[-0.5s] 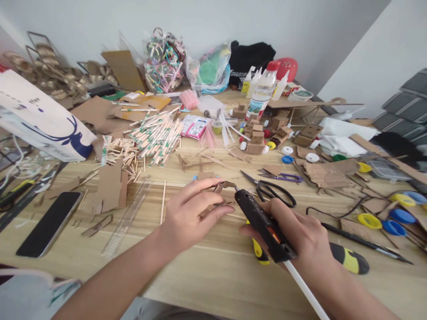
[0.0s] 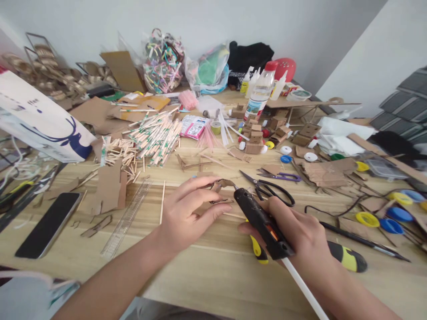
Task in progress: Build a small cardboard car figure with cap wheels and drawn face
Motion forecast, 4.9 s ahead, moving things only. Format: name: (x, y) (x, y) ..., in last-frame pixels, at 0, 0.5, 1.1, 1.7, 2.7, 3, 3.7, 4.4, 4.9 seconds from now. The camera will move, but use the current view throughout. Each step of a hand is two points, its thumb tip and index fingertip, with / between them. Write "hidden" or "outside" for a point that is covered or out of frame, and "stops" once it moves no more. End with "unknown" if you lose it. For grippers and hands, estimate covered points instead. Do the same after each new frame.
black hot glue gun: (262, 222) (263, 222) (293, 180) (271, 197) (277, 196) stops
small folded cardboard piece: (222, 187) (221, 184) (217, 179) (232, 192) (235, 213) (236, 215) (236, 218) stops
left hand: (228, 200)/(221, 202) (229, 198)/(220, 196) (223, 186)/(209, 188) (234, 194)/(222, 200) (243, 212)/(220, 218) (241, 214)/(217, 219) (244, 217)/(218, 219) (248, 219)/(219, 221) (248, 216)/(222, 222)
right hand: (242, 220)/(261, 224) (241, 219)/(259, 222) (289, 183)/(290, 184) (278, 200)/(261, 182) (242, 211)/(235, 206) (245, 212)/(236, 210) stops

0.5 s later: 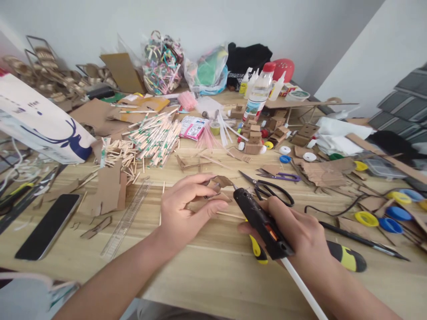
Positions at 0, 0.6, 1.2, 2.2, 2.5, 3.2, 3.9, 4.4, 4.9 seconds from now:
black hot glue gun: (262, 222) (292, 180) (270, 197) (275, 196) stops
small folded cardboard piece: (220, 185) (216, 180) (231, 192) (234, 214) (235, 216) (236, 218) stops
left hand: (228, 199)/(219, 197) (221, 186)/(209, 189) (232, 195)/(221, 200) (242, 212)/(219, 219) (240, 214)/(216, 219) (243, 217)/(218, 220) (247, 219)/(218, 222) (246, 216)/(221, 223) (248, 213)/(221, 224)
right hand: (240, 219)/(258, 223) (288, 183)/(289, 184) (277, 201)/(260, 183) (241, 211)/(234, 206) (244, 212)/(235, 210) (245, 211)/(235, 213) (244, 210)/(236, 211) stops

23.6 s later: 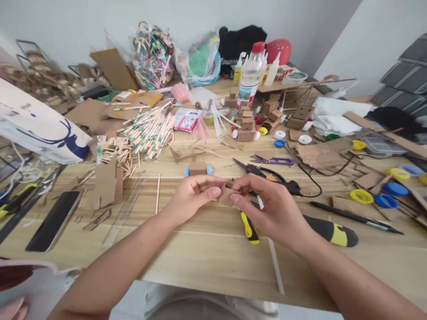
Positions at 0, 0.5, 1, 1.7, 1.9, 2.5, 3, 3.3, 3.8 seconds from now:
small folded cardboard piece: (227, 196) (227, 197) (226, 197) (226, 197) (226, 196) (234, 181) (199, 167) stops
thin wooden stick: (212, 199) (212, 199) (212, 199) (212, 199) (212, 199) (212, 199) (212, 199) (220, 190) (235, 172)
left hand: (232, 192)/(228, 185) (231, 193)/(229, 188) (231, 193)/(227, 188) (233, 194)/(227, 188) (231, 195)/(227, 189) (231, 197)/(230, 181) (210, 169)/(203, 166) (212, 173)/(205, 164) (209, 170)/(203, 159)
right hand: (232, 193)/(232, 197) (232, 196)/(233, 202) (232, 195)/(232, 201) (231, 196)/(231, 201) (232, 195)/(232, 201) (232, 183)/(241, 185) (223, 196)/(221, 195) (232, 198)/(227, 209) (246, 183)/(246, 189)

